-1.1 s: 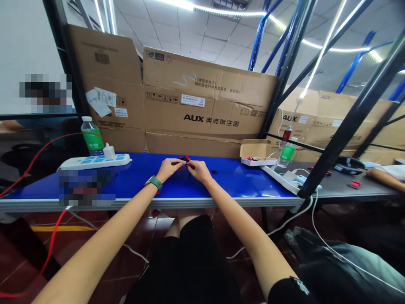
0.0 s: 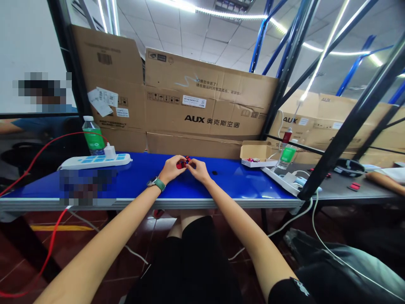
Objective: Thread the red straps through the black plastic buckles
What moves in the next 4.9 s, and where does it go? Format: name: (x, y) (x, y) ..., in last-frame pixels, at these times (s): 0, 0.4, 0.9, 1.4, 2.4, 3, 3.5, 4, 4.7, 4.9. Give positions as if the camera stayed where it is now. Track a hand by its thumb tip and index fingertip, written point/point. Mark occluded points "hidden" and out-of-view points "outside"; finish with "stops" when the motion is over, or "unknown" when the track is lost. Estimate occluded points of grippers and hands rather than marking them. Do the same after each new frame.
right hand: (187, 166)/(187, 167) (192, 164)/(193, 165) (193, 162)/(194, 162) (188, 163)/(187, 163) (189, 161)/(186, 162) (188, 165)/(188, 165) (189, 163)/(192, 164) (190, 163)/(195, 165) (193, 162)/(193, 160) (194, 160)/(195, 160)

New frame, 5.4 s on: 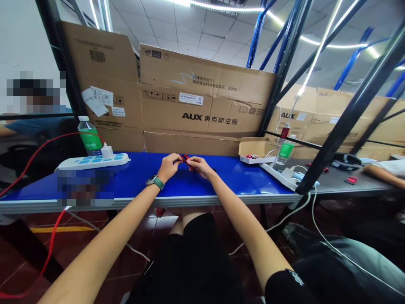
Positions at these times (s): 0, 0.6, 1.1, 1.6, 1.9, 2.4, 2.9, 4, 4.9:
red strap with black buckle: (187, 160) (186, 160) (187, 166) (188, 166) (198, 163) stops
long red strap: (158, 191) (158, 191) (158, 191) (158, 191) (153, 175) (171, 179) (176, 179) (189, 175) (178, 178)
black plastic buckle: (214, 170) (214, 170) (214, 170) (214, 170) (211, 169) (206, 168) (205, 170) (205, 170) hidden
black plastic buckle: hidden hidden hidden hidden hidden hidden hidden (187, 159) (172, 155)
left hand: (182, 161)/(183, 163) (178, 159)/(179, 161) (185, 171)/(186, 165) (171, 165)/(173, 166) (165, 170)/(167, 168) (182, 171)/(187, 171) (183, 175)/(189, 175) (188, 163)/(190, 163) (174, 155)/(171, 154)
right hand: (189, 163)/(189, 162) (191, 161)/(192, 163) (188, 172)/(187, 164) (185, 173)/(186, 171) (202, 165)/(202, 160) (202, 170)/(205, 167) (215, 170)/(215, 167) unknown

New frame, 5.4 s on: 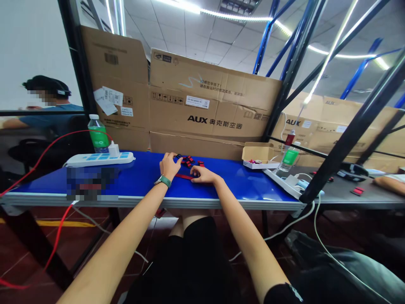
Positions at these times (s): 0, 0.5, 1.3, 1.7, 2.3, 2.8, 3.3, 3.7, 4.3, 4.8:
long red strap: (186, 177) (187, 176) (206, 174) (206, 174) (198, 170) (201, 177) (204, 182) (184, 183) (179, 182) (179, 181)
black plastic buckle: (178, 157) (177, 159) (187, 162) (188, 161) (190, 163) stops
left hand: (181, 158)/(178, 157) (181, 160)/(177, 159) (188, 164)/(186, 169) (189, 164)/(187, 170) (189, 166)/(191, 166) (190, 168)/(194, 167) (192, 170)/(194, 170) (189, 166)/(191, 168) stops
right hand: (190, 182)/(190, 176) (189, 179)/(188, 174) (194, 165)/(194, 166) (193, 165)/(194, 167) (193, 164)/(192, 163) (194, 163)/(195, 163) (194, 165)/(196, 163) (193, 166)/(193, 165) stops

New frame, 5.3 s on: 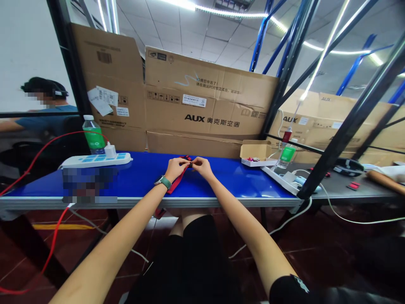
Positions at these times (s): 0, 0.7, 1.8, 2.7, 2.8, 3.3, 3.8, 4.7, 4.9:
long red strap: (177, 180) (177, 180) (177, 181) (187, 179) (187, 182) (196, 178) (200, 174) (198, 169) (194, 170)
black plastic buckle: (190, 163) (189, 163) (189, 165) (188, 160) (188, 163) (188, 161) (189, 160) (184, 166) (180, 169)
left hand: (189, 164)/(190, 163) (186, 163)/(188, 164) (187, 164)/(188, 165) (187, 163)/(189, 163) (187, 163)/(189, 164) (184, 161)/(187, 161) (189, 163)/(189, 160) (190, 171)/(190, 166) (183, 172)/(185, 169)
right hand: (190, 165)/(192, 165) (189, 164)/(189, 163) (190, 165)/(191, 165) (192, 160)/(192, 158) (190, 162)/(191, 159) (192, 163)/(193, 160) (189, 166)/(191, 159) (199, 165)/(197, 159) (211, 164)/(206, 160)

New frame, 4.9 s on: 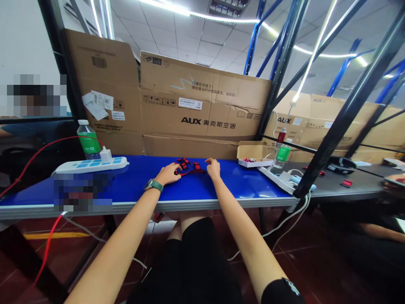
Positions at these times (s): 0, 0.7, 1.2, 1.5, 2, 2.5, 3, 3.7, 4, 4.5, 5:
long red strap: (191, 172) (188, 176) (172, 177) (169, 174) (171, 175) (175, 174) (189, 175) (184, 167) (186, 165) (185, 167) (187, 170)
black plastic buckle: hidden (204, 169) (196, 160) (192, 165) (189, 170) (190, 172) (200, 167) (186, 166) (187, 166) (186, 167) (187, 170)
left hand: (180, 175)/(182, 171) (190, 178)/(192, 175) (189, 177)/(188, 175) (186, 169)/(186, 168) (187, 171)/(187, 168) (189, 173)/(187, 170) (187, 176)/(185, 170) (185, 165)/(185, 166) (186, 168)/(188, 166) (184, 166)/(186, 166) (186, 171)/(188, 173)
right hand: (208, 166)/(203, 162) (203, 170)/(204, 167) (196, 164)/(198, 160) (192, 166)/(195, 164) (189, 171)/(191, 170) (188, 171)/(190, 173) (202, 165)/(204, 166) (188, 168)/(186, 167) (189, 168)/(187, 168) (189, 168)/(187, 169) (190, 171)/(189, 172)

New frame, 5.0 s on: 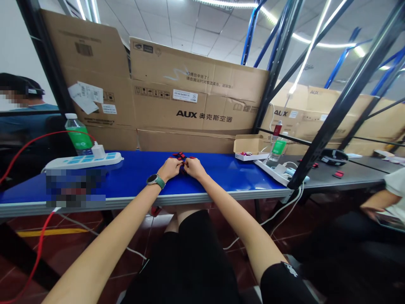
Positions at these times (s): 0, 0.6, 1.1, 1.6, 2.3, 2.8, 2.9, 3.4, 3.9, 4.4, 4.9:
long red strap: (184, 165) (184, 170) (184, 168) (183, 163) (187, 163) (187, 165) (186, 164) (184, 157) (183, 157) (182, 158) (181, 160)
left hand: (182, 165)/(184, 167) (181, 166)/(183, 169) (182, 167)/(184, 168) (181, 160)/(183, 159) (183, 164)/(186, 164) (188, 167)/(186, 167) (188, 168)/(186, 169) (186, 162)/(182, 159) (184, 159)/(181, 157) (184, 160)/(182, 158) (180, 156)/(182, 159)
right hand: (187, 166)/(185, 166) (187, 168)/(185, 169) (187, 167)/(185, 168) (183, 158)/(185, 159) (189, 156)/(190, 157) (186, 159)/(187, 156) (184, 160)/(186, 157) (187, 157)/(186, 155) (185, 159)/(184, 158) (184, 160)/(183, 160) (185, 158)/(188, 158)

